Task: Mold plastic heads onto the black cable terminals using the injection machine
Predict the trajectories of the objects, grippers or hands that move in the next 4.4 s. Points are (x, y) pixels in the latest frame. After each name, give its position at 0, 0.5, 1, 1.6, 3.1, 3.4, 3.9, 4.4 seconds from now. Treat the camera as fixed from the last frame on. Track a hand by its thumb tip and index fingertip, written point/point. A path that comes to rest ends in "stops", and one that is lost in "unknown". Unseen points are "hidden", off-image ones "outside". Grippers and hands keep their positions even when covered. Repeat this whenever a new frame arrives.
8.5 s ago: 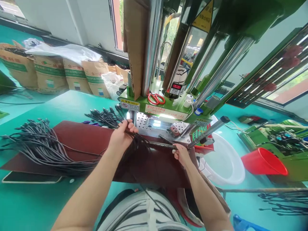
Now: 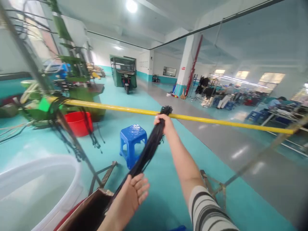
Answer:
left hand: (132, 175)/(141, 175) outside unknown

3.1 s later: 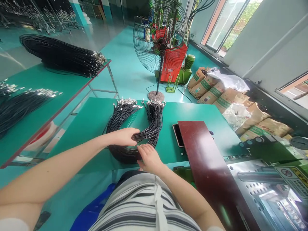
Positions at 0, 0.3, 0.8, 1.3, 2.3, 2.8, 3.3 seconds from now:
black cable bundle with metal terminals: (139, 137) (139, 139) (135, 129) (122, 73) (139, 149) (140, 150) (148, 146)
left hand: (135, 143)/(136, 141) (136, 147)/(138, 143) (131, 136)/(135, 132) (123, 78)/(120, 81) (122, 157)/(136, 141) (135, 97)/(137, 98) unknown
right hand: (138, 161)/(135, 148) (142, 151)/(139, 149) (146, 144)/(141, 135) (144, 147)/(144, 143) (135, 105)/(136, 102) (133, 111)/(139, 114) (147, 105)/(146, 109)

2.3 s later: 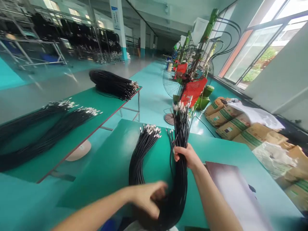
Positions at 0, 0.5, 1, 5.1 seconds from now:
black cable bundle with metal terminals: (174, 204) (172, 203) (174, 191) outside
left hand: (157, 214)/(167, 187) (173, 136)/(174, 137) unknown
right hand: (176, 149)/(175, 144) (171, 152)/(173, 154) (177, 141)/(175, 144) unknown

